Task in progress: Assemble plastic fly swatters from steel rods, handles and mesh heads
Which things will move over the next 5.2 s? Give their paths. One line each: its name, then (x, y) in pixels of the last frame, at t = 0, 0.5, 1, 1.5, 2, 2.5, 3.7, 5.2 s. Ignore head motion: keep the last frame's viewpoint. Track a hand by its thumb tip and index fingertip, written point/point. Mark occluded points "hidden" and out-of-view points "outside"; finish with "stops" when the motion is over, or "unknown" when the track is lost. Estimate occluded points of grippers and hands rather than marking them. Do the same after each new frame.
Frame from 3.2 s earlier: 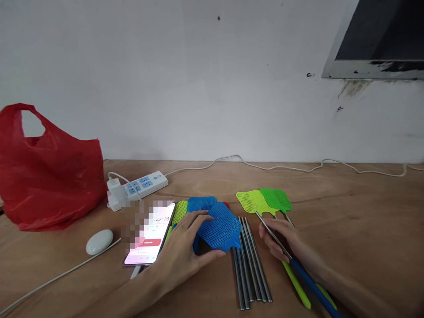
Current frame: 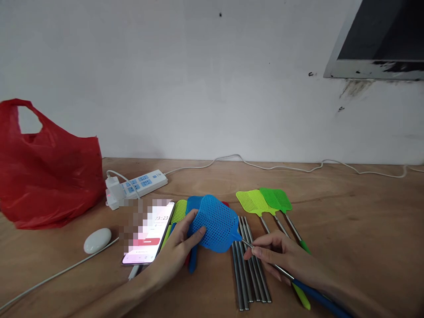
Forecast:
blue mesh swatter head: (215, 224) (216, 227) (220, 233) (224, 226) (294, 195) (288, 208) (296, 212) (284, 216)
steel rod with blue handle: (296, 282) (297, 284) (298, 291) (299, 287) (245, 250) (228, 256) (228, 264) (220, 258)
left hand: (204, 224)/(204, 211) (209, 229)/(211, 218) (214, 235)/(211, 238) (207, 227)/(210, 213) (207, 227)/(214, 252) (228, 263)/(219, 276) (237, 265)/(217, 284) (224, 266)/(219, 278)
right hand: (249, 248)/(243, 265) (249, 251)/(244, 269) (248, 257)/(243, 275) (252, 245)/(252, 260) (273, 211)/(269, 217) (262, 227)/(256, 225) (263, 226)/(261, 229) (262, 230)/(253, 234)

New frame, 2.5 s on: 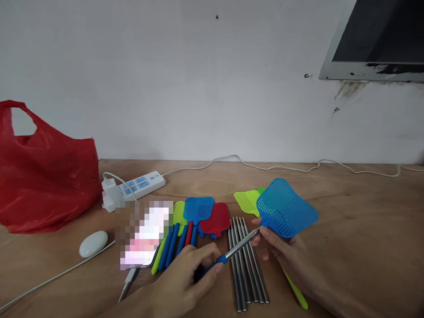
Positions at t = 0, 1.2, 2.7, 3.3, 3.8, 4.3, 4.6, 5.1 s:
blue mesh swatter head: (286, 208) (293, 212) (282, 216) (293, 214) (294, 213) (259, 190) (258, 196) (250, 203)
steel rod with blue handle: (226, 257) (226, 266) (218, 260) (225, 249) (227, 250) (293, 262) (300, 254) (294, 251)
left hand: (226, 265)/(217, 278) (235, 266)/(215, 286) (222, 267)/(217, 279) (217, 259)/(210, 274) (222, 261)/(214, 279) (201, 264)/(217, 252) (208, 251)/(218, 226) (211, 247)/(215, 226)
right hand: (260, 228)/(254, 226) (261, 227)/(259, 230) (260, 231)/(251, 235) (268, 225)/(263, 224) (264, 225)/(256, 225) (267, 209)/(271, 226) (267, 210)/(270, 225) (268, 212)/(271, 212)

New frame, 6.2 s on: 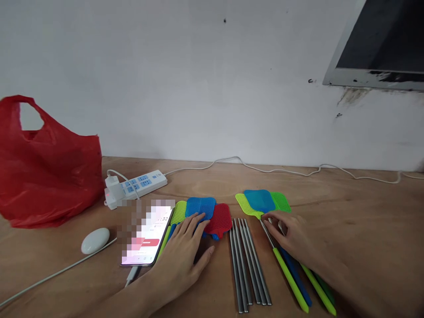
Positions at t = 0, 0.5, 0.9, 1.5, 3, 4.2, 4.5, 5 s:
steel rod with blue handle: (284, 253) (302, 276) stops
red plastic handle: (193, 233) (193, 233) (193, 233) (193, 233) (219, 244) (217, 243) (216, 242) (219, 246)
steel rod: hidden hidden hidden hidden (268, 219) (263, 224) (266, 226) (266, 233)
left hand: (211, 246)/(212, 223) (215, 253)/(222, 228) (219, 265)/(232, 234) (192, 223)/(190, 226) (221, 252)/(219, 261) (218, 253)/(222, 249) (216, 250)/(220, 247) (221, 255)/(223, 254)
right hand: (266, 221)/(263, 223) (256, 243)/(255, 243) (256, 244)/(259, 247) (256, 245)/(259, 247) (271, 208)/(263, 219) (268, 220)/(268, 219) (269, 222)/(272, 223) (263, 227)/(264, 228)

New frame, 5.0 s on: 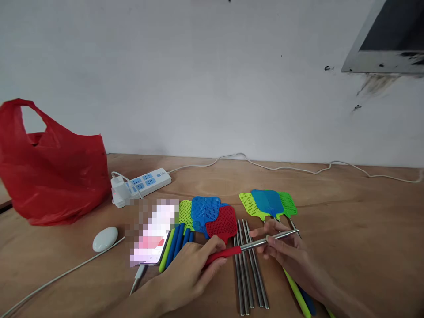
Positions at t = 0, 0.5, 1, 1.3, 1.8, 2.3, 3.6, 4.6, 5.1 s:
red plastic handle: (221, 255) (221, 255) (238, 263) (299, 284) (311, 287) (313, 288) (313, 302) (301, 304) (312, 302)
steel rod: (269, 239) (263, 243) (271, 230) (281, 225) (276, 231) (277, 230) (258, 262) (255, 267) (262, 261)
red mesh swatter head: (223, 223) (223, 223) (223, 223) (225, 221) (226, 234) (230, 247) (216, 228) (210, 230) (217, 223)
left hand: (223, 259)/(226, 256) (223, 261)/(226, 257) (227, 264)/(231, 259) (223, 256)/(231, 234) (217, 263)/(232, 240) (219, 262)/(237, 257) (199, 246)/(232, 229) (217, 253)/(234, 240) (206, 218)/(209, 206)
right hand: (267, 234)/(267, 233) (261, 243)/(266, 246) (269, 226)/(263, 232) (279, 215)/(275, 228) (271, 218)/(267, 234) (271, 218)/(267, 235) (252, 257)/(242, 271) (247, 256)/(240, 280) (253, 253)/(245, 270)

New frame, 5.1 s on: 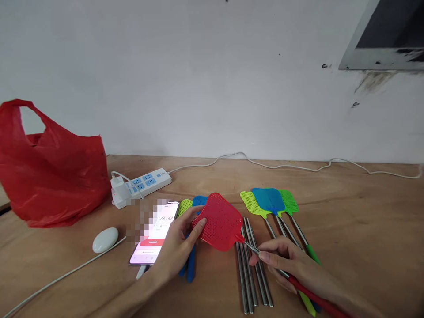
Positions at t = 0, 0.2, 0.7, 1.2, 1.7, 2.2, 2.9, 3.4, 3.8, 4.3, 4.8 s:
red plastic handle: (318, 299) (315, 299) (318, 299) (251, 281) (233, 268) (227, 270) (219, 279) (214, 272) (214, 270) (220, 262) (216, 260)
steel rod: (266, 259) (263, 258) (266, 259) (272, 233) (261, 234) (254, 245) (249, 260) (250, 247) (251, 244) (257, 235) (248, 239)
red mesh swatter head: (219, 222) (217, 222) (220, 223) (293, 194) (294, 198) (296, 209) (298, 229) (303, 212) (302, 210) (300, 205) (291, 212)
left hand: (207, 216)/(210, 205) (208, 218)/(210, 209) (207, 220)/(210, 207) (209, 224)/(215, 231) (227, 254)/(224, 279) (235, 275)/(225, 285) (237, 273)/(224, 290) (233, 265)/(219, 283) (235, 262)/(223, 280) (230, 261)/(217, 277) (229, 260)/(217, 274)
right hand: (256, 250)/(248, 269) (254, 251)/(245, 270) (255, 247)/(247, 266) (277, 218)/(271, 226) (272, 224)/(269, 225) (269, 232)/(262, 232) (261, 248)/(258, 249) (273, 228)/(267, 230) (275, 223)/(269, 224) (285, 210)/(281, 218) (272, 223)/(261, 228)

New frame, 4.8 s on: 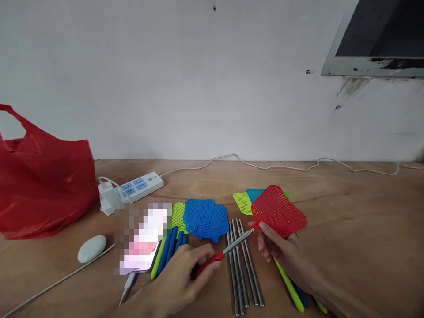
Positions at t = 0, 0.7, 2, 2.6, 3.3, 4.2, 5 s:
red plastic handle: (207, 264) (209, 265) (299, 284) (296, 283) (296, 289) stops
steel rod: (238, 240) (238, 241) (270, 232) stops
red mesh swatter head: (278, 212) (275, 212) (249, 194) (254, 198) (252, 203) stops
left hand: (219, 263)/(208, 278) (221, 265)/(210, 283) (211, 252)/(207, 269) (209, 252)/(206, 267) (206, 246)/(208, 257) (193, 236)/(191, 244) (196, 242)/(184, 256)
right hand: (261, 224)/(251, 229) (259, 222)/(248, 228) (260, 217)/(262, 222) (261, 218)/(265, 224) (264, 221)/(263, 223) (258, 229)/(259, 237) (250, 250)/(252, 251)

